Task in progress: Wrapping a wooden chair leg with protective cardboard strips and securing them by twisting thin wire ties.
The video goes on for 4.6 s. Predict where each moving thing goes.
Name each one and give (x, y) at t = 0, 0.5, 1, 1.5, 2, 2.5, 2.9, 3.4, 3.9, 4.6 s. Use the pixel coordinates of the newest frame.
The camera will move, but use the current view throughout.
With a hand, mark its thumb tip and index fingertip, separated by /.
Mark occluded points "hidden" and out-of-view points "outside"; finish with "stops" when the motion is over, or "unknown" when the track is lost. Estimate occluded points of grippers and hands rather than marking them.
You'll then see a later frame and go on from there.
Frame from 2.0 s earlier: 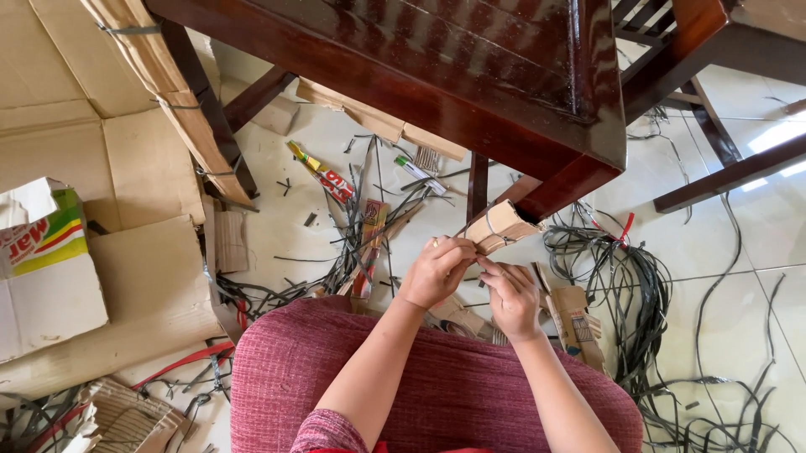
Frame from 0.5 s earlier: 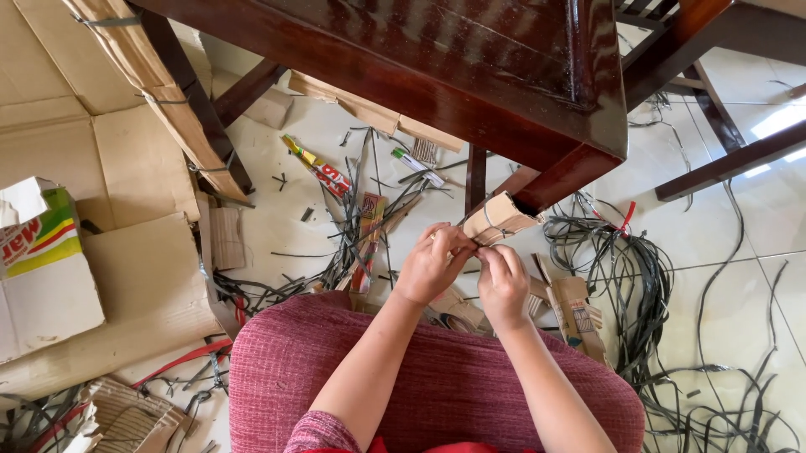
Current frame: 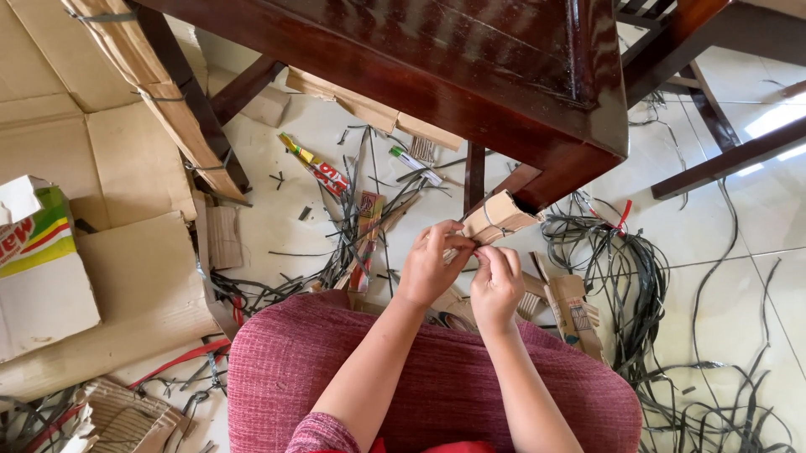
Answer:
black-handled scissors: hidden hidden (447, 318) (447, 318) (447, 318) hidden hidden hidden (461, 293) (523, 309)
left hand: (469, 247)/(462, 233) (468, 248)/(467, 232) (467, 252)/(461, 232) (464, 250)/(463, 255) (446, 233)/(451, 241) (465, 253)/(465, 253) (466, 256)/(463, 254) (462, 259)/(458, 255) (463, 264)/(465, 258) (456, 265)/(457, 259)
right hand: (480, 248)/(478, 253) (485, 248)/(479, 252) (473, 254)/(476, 254) (470, 254)/(474, 248) (488, 248)/(501, 262) (465, 263)/(470, 270) (442, 274)/(443, 274) (439, 306)/(445, 297) (462, 304)/(471, 289) (532, 331)/(524, 321)

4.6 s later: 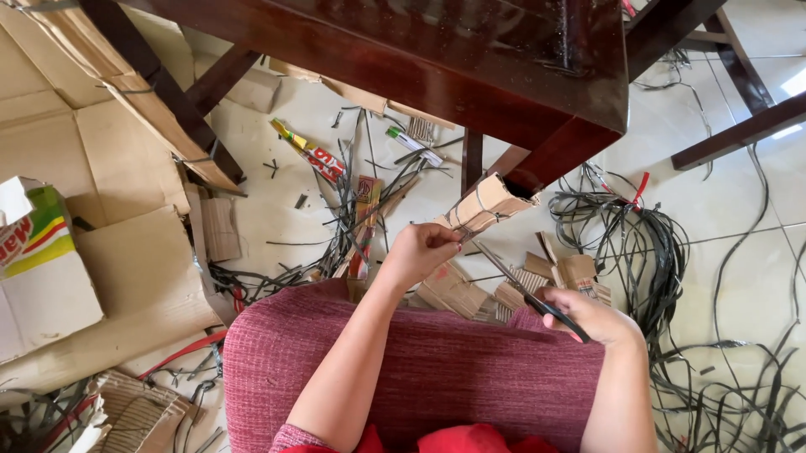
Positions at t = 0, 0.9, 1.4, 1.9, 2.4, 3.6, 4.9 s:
black-handled scissors: (526, 294) (504, 284) (445, 285) (455, 300) stops
long black plastic tie: hidden hidden hidden (349, 237) (359, 250) (472, 239) (471, 264)
left hand: (455, 250)/(456, 244) (446, 251)/(452, 247) (351, 226)/(363, 214) (328, 206)/(332, 189) (322, 208)/(328, 186) (470, 254)/(470, 249) (482, 278)/(474, 274)
right hand: (536, 317)/(529, 306) (496, 308)/(505, 305) (470, 315)/(475, 307) (366, 265)/(370, 251) (402, 261)/(400, 256) (462, 306)/(473, 287) (475, 300)/(477, 293)

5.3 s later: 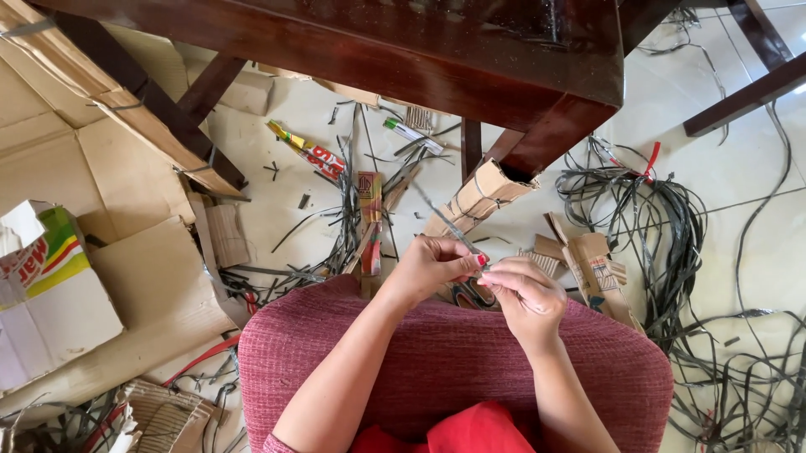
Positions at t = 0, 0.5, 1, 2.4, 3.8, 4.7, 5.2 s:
long black plastic tie: (463, 242) (471, 239) (485, 275) (501, 268) (492, 270) (464, 293) (475, 328)
left hand: (480, 262)/(475, 266) (474, 286)/(479, 279) (477, 280)/(484, 275) (493, 274)/(499, 264) (492, 267)/(491, 269) (473, 257)/(471, 265) (484, 266)/(481, 266)
right hand: (478, 277)/(481, 277) (472, 286)/(469, 295) (486, 276)/(481, 284) (507, 272)/(500, 269) (479, 277)/(481, 276) (463, 336)/(461, 340) (502, 306)/(502, 305)

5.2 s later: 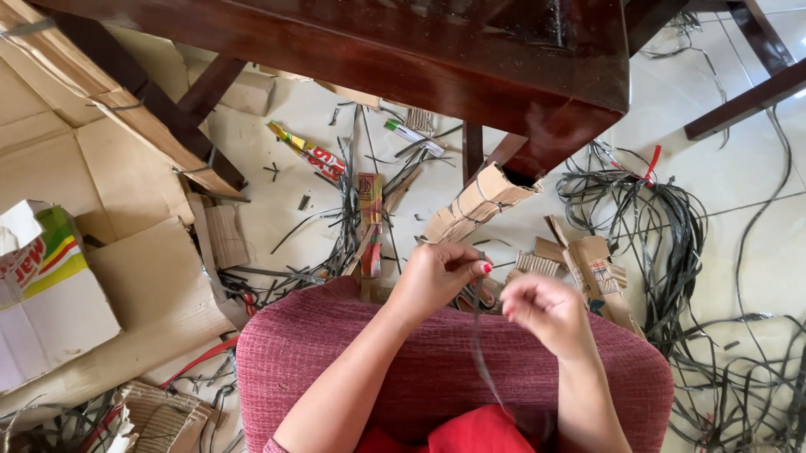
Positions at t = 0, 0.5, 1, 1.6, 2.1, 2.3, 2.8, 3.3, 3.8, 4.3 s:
long black plastic tie: (477, 330) (477, 334) (497, 323) (485, 324) (490, 266) (482, 267) (475, 256) (485, 252) (473, 260) (448, 258)
left hand: (487, 268)/(483, 267) (495, 276)/(497, 270) (497, 278)/(499, 273) (493, 283)/(496, 278) (464, 232)/(472, 238) (433, 216)/(444, 218) (440, 219)/(442, 215) (431, 255)/(424, 262) (430, 256)/(419, 263) (429, 239)/(428, 242)
right hand: (505, 307)/(505, 307) (500, 277)/(500, 273) (504, 280)/(507, 279) (501, 285)/(501, 280) (537, 282)/(538, 285) (537, 282)/(536, 274) (518, 279)/(522, 272) (540, 255)/(542, 260) (528, 269)/(537, 243) (465, 281)/(460, 281)

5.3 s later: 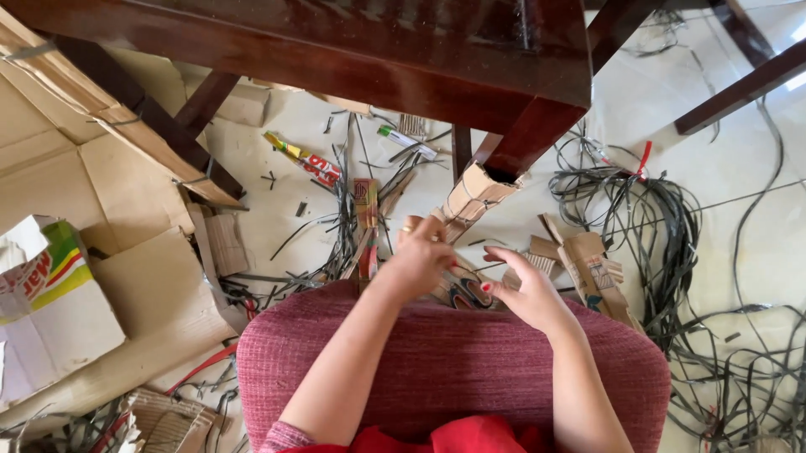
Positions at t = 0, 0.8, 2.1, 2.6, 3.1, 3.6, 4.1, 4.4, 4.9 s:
long black plastic tie: (471, 269) (488, 226) (464, 224) (453, 195) (436, 205) (420, 229) (468, 264) (481, 267) (493, 270)
left hand: (454, 264)/(449, 270) (409, 241)/(409, 233) (407, 222)/(407, 218) (415, 173)/(432, 165) (393, 188)/(396, 180) (357, 256)/(379, 258) (476, 301)/(464, 297) (470, 271)/(481, 274) (483, 274)/(499, 274)
right hand: (480, 286)/(487, 248) (576, 220)/(573, 215) (514, 219)/(519, 234) (491, 211)/(495, 225) (487, 218)/(493, 233) (485, 253)/(473, 251) (482, 277)/(472, 274) (496, 293)/(480, 290) (501, 290)/(494, 287)

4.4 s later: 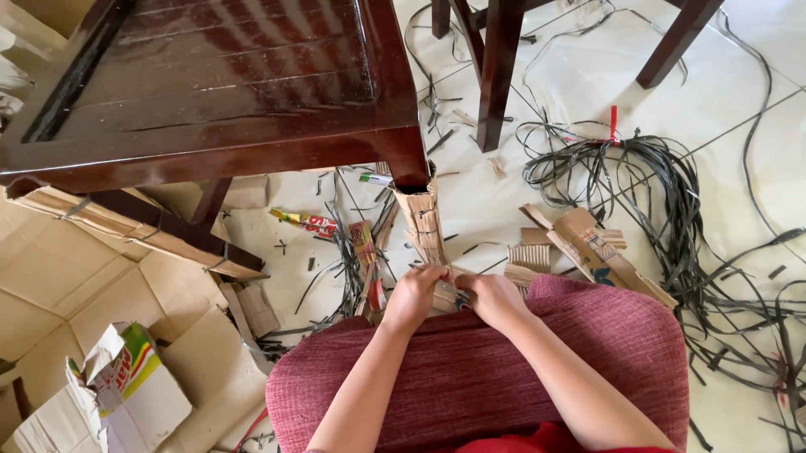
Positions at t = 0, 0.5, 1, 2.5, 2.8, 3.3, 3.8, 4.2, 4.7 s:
long black plastic tie: (448, 269) (455, 269) (450, 266) (434, 256) (432, 255) (437, 253) (442, 250) (433, 245) (432, 243)
left hand: (439, 276)/(449, 276) (448, 275)/(463, 271) (449, 275)/(445, 267) (431, 268)/(436, 256) (430, 266)/(437, 254) (431, 263)/(438, 250) (419, 261)/(427, 251) (416, 272)/(429, 269) (413, 265)/(416, 255)
right hand: (468, 289)/(456, 290) (466, 285)/(460, 283) (451, 272)/(451, 268) (440, 259)/(436, 245) (435, 249)/(438, 251) (449, 238)/(444, 248) (461, 240)/(456, 248) (479, 219)/(472, 243) (449, 226)/(457, 248)

